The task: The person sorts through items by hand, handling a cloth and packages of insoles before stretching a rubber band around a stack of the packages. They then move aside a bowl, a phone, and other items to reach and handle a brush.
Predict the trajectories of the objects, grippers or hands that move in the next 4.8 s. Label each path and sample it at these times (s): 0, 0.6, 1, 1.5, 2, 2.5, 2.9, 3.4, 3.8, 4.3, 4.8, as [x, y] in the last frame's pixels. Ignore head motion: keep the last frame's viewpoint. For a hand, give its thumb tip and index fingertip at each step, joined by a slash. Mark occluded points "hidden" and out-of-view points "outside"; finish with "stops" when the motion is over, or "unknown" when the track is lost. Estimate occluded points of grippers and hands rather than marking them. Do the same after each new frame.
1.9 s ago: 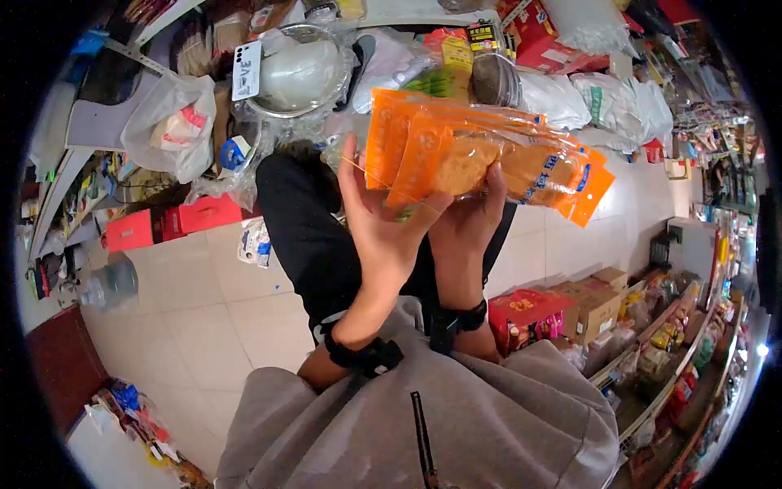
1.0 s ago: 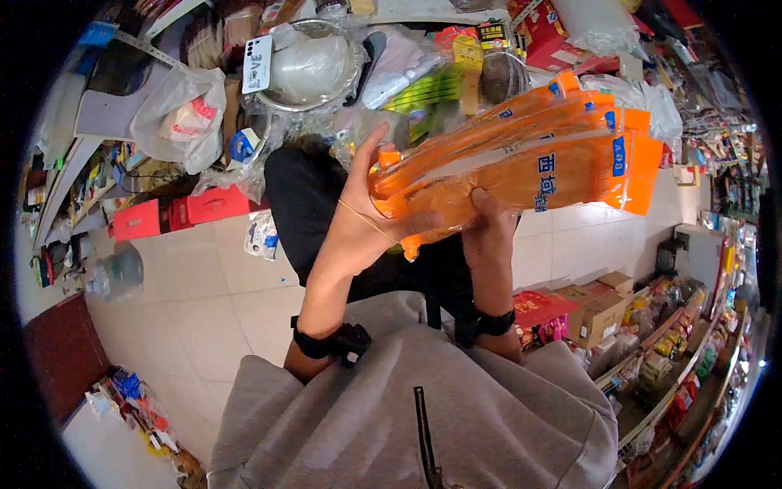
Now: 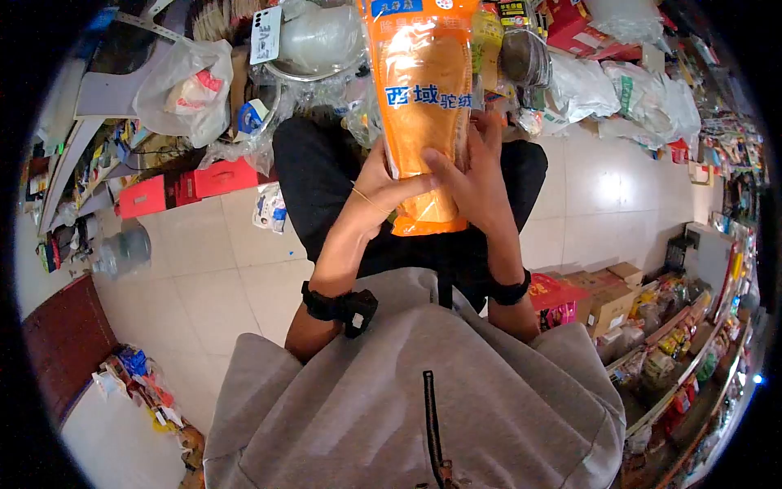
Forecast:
stack of orange insole packages: [424, 108] [347, 103] [351, 116] [358, 129] [373, 135] [397, 142] [414, 141] [405, 137] [408, 138] stops
thin yellow rubber band: [364, 196] [364, 180] [360, 214] [380, 211] [391, 206] [415, 205] [428, 176] [429, 197] [421, 198] [434, 171] [429, 151]
left hand: [448, 179]/[435, 136] [391, 127]/[387, 120] [384, 133]/[387, 133] [368, 130]/[387, 125] [366, 135]/[397, 128] [386, 144]/[415, 141] [411, 159]/[429, 151] [404, 148]/[425, 142] [417, 152]/[436, 148] [428, 167]/[440, 157] [418, 170]/[431, 161]
right hand: [428, 152]/[459, 108] [388, 198]/[391, 178] [388, 217]/[389, 207] [420, 222]/[432, 219] [467, 172]/[482, 181] [475, 158]/[481, 171] [472, 137]/[480, 152] [473, 183]/[493, 188] [464, 182]/[481, 183] [463, 150]/[472, 167] [462, 134]/[473, 146]

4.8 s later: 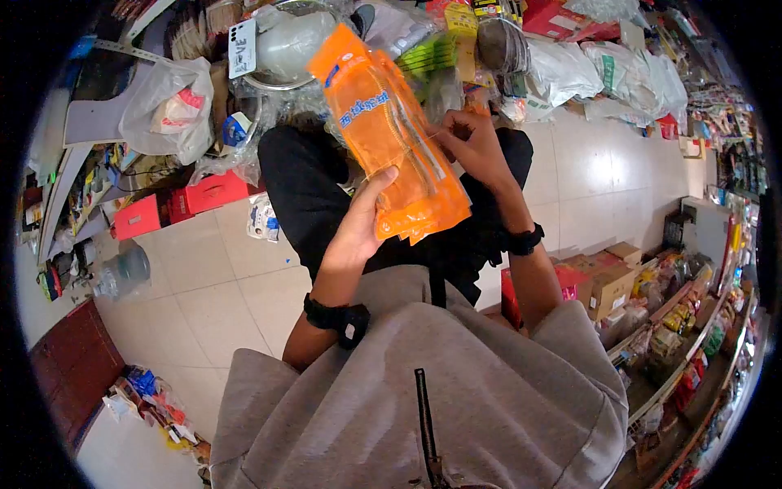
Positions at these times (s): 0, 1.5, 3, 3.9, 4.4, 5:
stack of orange insole packages: [389, 134] [376, 129] [350, 158] [355, 156] [365, 151] [392, 153]
thin yellow rubber band: [406, 147] hidden hidden [362, 175] [358, 164] [366, 143]
left hand: [395, 166]/[408, 156] [404, 190]/[390, 157] [323, 145]/[316, 118] [343, 167]/[341, 167] [347, 169]/[342, 155] [321, 148]/[316, 145]
right hand: [437, 126]/[450, 138] [442, 141]/[453, 105] [383, 217]/[400, 160] [390, 215]/[419, 157] [393, 211]/[407, 159] [441, 191]/[409, 185]

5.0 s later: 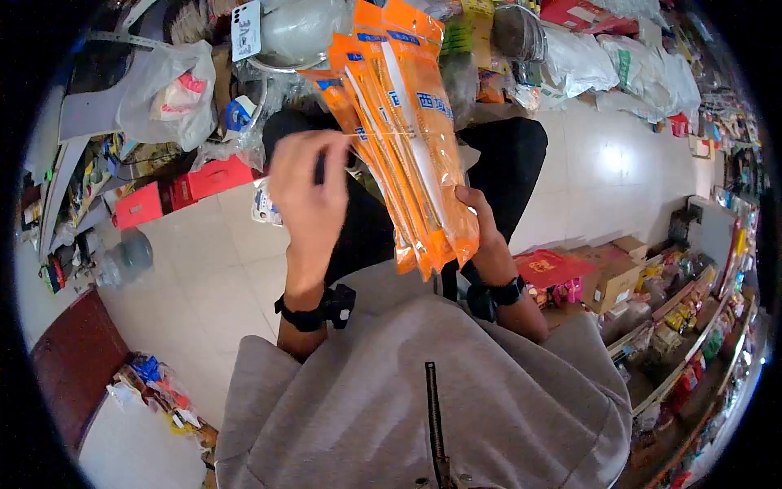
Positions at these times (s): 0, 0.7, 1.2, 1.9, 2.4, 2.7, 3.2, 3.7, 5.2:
stack of orange insole packages: [406, 141] [402, 146] [367, 138] [390, 82] outside [487, 2] stops
thin yellow rubber band: [385, 134] [391, 161] hidden hidden hidden hidden hidden hidden hidden
beige and dark insole packs with red oval label: hidden hidden outside outside outside outside outside outside [412, 2]
left hand: [335, 139]/[330, 135] [359, 158]/[356, 154] [376, 152]/[350, 125] [407, 114]/[391, 106] [427, 99]/[430, 102] [418, 110]/[422, 112] [364, 89]/[365, 95] outside outside
right hand: [461, 186]/[425, 177] [473, 200]/[434, 193] [409, 220]/[413, 158] [424, 151]/[435, 113] [525, 26]/[546, 16] [492, 34]/[518, 14] outside outside outside

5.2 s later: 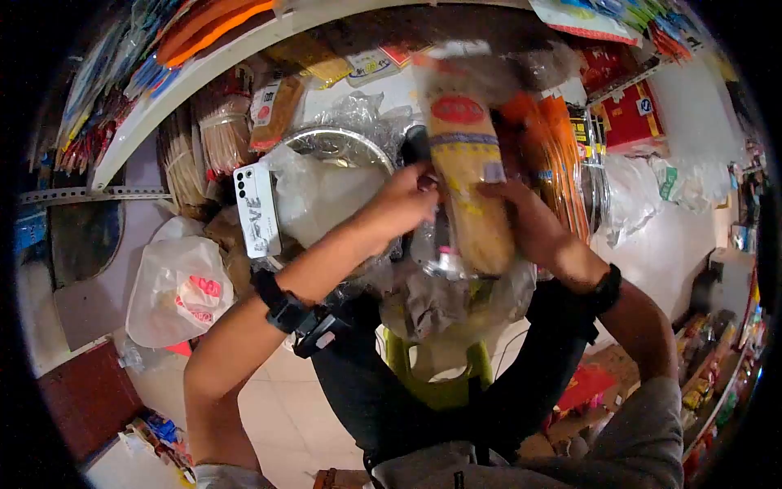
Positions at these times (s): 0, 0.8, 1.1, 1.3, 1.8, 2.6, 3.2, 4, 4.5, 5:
beige and dark insole packs with red oval label: [468, 171] [505, 197] [515, 203] [517, 204] [416, 246] stops
woven-pattern insole pack: hidden [416, 52] [411, 55] [411, 56] [408, 60] [413, 55] [458, 150] [462, 208] stops
yellow insole packs: [320, 61] [320, 61] [320, 61] [320, 61] [320, 61] [320, 61] [320, 61] [352, 58] [366, 66] [369, 69]
left hand: [447, 185]/[447, 167] [418, 64]/[410, 50] [401, 64]/[403, 53] [415, 62]/[410, 42] [418, 56]/[418, 34] [419, 63]/[413, 56] [482, 175]/[493, 161] [359, 76]/[344, 64] [348, 53]/[337, 64] [363, 51]/[365, 56]
right hand: [488, 184]/[468, 187] [535, 228]/[524, 223] [549, 236]/[538, 230] [552, 243]/[542, 235] [492, 239]/[494, 211] [505, 182]/[504, 173] [499, 175]/[508, 153] [464, 110]/[461, 97] [381, 55]/[385, 53] [373, 52]/[376, 45]

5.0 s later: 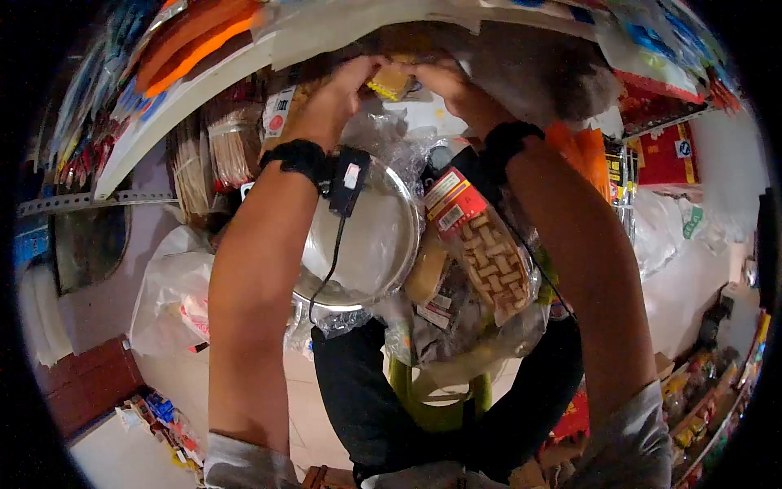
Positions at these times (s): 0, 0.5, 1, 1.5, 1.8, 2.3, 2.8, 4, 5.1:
yellow insole packs: [392, 79] [492, 175] [468, 289] stops
tan insole pack with white label: [281, 112] [281, 112] [295, 94] [456, 191] [446, 215] [441, 246] stops
clear bag of brown furry insoles: [577, 83] [577, 83] [577, 83] [577, 83] [582, 90] [571, 80] [609, 135] [534, 263] [534, 263]
gray cloth: [450, 333] [450, 333] [450, 333] [450, 333] [450, 333] hidden hidden [445, 318] [470, 406]
left hand: [386, 60]/[389, 65] [373, 162]/[360, 143] [313, 120]/[276, 94] [454, 271]/[427, 206] [458, 229]/[458, 195] [524, 86]/[514, 79] [548, 139]/[562, 124] [433, 333]/[415, 325] [447, 459]/[454, 435]
right hand: [397, 63]/[401, 54] [518, 198]/[532, 139] [497, 233]/[504, 182] [493, 250]/[486, 219] [563, 139]/[570, 115] [580, 94]/[591, 67] [668, 208]/[685, 181] [462, 364]/[471, 341] [512, 423]/[510, 396]

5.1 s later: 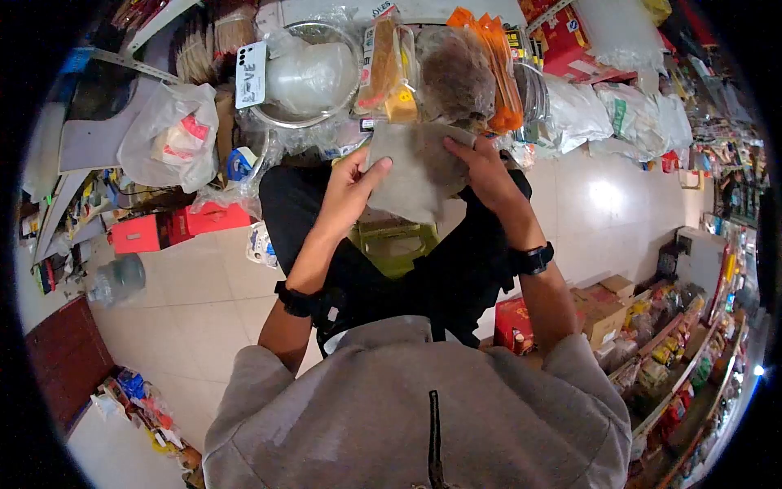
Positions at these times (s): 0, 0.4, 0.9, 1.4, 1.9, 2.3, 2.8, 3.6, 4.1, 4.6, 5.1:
gray cloth: [415, 171] [422, 165] outside [305, 7] [313, 8] outside [360, 3] [481, 6] [499, 2] [364, 12] [460, 1]
left hand: [396, 164]/[399, 149] [381, 158]/[383, 145] [344, 25]/[332, 2] [340, 23]/[329, 17] [344, 26]/[332, 18] [391, 23]/[367, 6] [403, 43]/[384, 22] [408, 38]/[387, 14] [463, 58]/[449, 40] stops
right hand: [449, 138]/[444, 132] [444, 137]/[433, 134] outside [302, 13]/[295, 10] [324, 15]/[307, 13] [364, 5]/outside [359, 8]/[357, 5] [485, 5]/[474, 2] [497, 4]/outside [385, 10]/[367, 12] [463, 9]/[453, 1]

